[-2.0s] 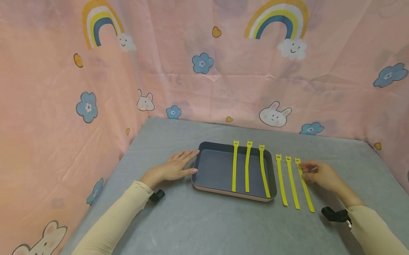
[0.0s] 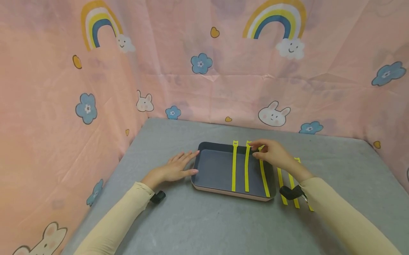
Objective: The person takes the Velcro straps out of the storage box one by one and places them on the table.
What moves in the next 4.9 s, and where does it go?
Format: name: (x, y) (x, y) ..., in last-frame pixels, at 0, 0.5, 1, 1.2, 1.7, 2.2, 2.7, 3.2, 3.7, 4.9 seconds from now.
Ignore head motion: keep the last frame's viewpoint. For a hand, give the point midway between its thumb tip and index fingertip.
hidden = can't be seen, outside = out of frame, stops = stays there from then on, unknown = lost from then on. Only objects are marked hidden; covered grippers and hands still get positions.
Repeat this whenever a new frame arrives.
right hand: (256, 149) (249, 148) (244, 149) (242, 150) (240, 153) (239, 156) (238, 158) (238, 158) (238, 158) (237, 150)

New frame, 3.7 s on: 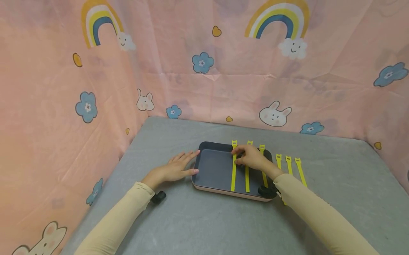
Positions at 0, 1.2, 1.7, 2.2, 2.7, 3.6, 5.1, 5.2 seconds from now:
yellow Velcro strap: (234, 166) (235, 160) (238, 158) (245, 154) (252, 151) (271, 148) (296, 160) (298, 161)
right hand: (239, 158) (238, 150) (241, 147) (249, 143) (256, 139) (275, 134) (299, 145) (301, 147)

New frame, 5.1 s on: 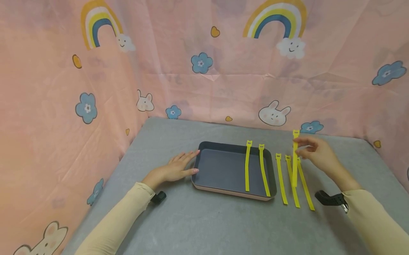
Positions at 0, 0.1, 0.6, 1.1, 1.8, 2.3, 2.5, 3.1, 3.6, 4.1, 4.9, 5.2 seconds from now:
yellow Velcro strap: (295, 159) (297, 160) (306, 165) (312, 171) (314, 179) (314, 183) (313, 183) (313, 184) (313, 184) (313, 185) (312, 181) (312, 181)
right hand: (298, 144) (300, 146) (307, 150) (312, 156) (312, 165) (312, 169) (312, 170) (312, 171) (311, 172) (311, 171) (310, 164) (305, 161)

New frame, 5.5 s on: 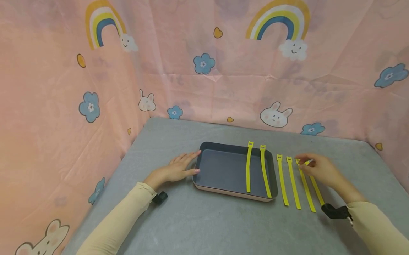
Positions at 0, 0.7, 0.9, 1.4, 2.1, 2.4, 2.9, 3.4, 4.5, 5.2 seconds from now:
right hand: (300, 161) (289, 156) (285, 155) (272, 152) (262, 152) (258, 153) (255, 154) (253, 156) stops

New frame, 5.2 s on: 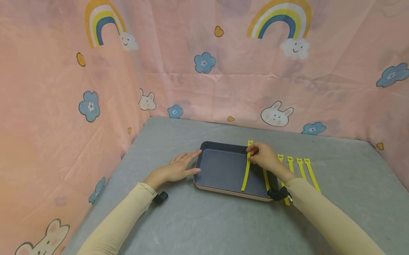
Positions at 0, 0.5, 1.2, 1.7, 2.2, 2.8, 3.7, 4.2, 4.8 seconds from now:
yellow Velcro strap: (248, 166) (248, 165) (256, 154) (266, 151) (283, 152) (310, 165) (328, 182) (328, 186) (327, 186)
right hand: (253, 155) (253, 152) (259, 141) (268, 136) (286, 137) (309, 148) (324, 166) (323, 171) (323, 172)

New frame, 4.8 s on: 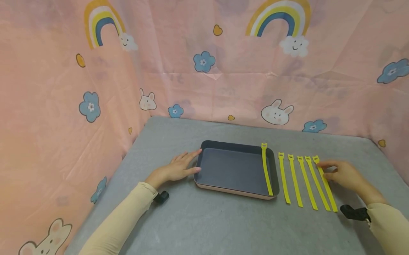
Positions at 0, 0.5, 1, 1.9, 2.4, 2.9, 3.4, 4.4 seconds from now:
yellow Velcro strap: (326, 183) (326, 184) (325, 184) (316, 177) stops
right hand: (324, 170) (324, 170) (323, 170) (309, 159) (293, 157) (282, 155) (276, 154) (272, 155)

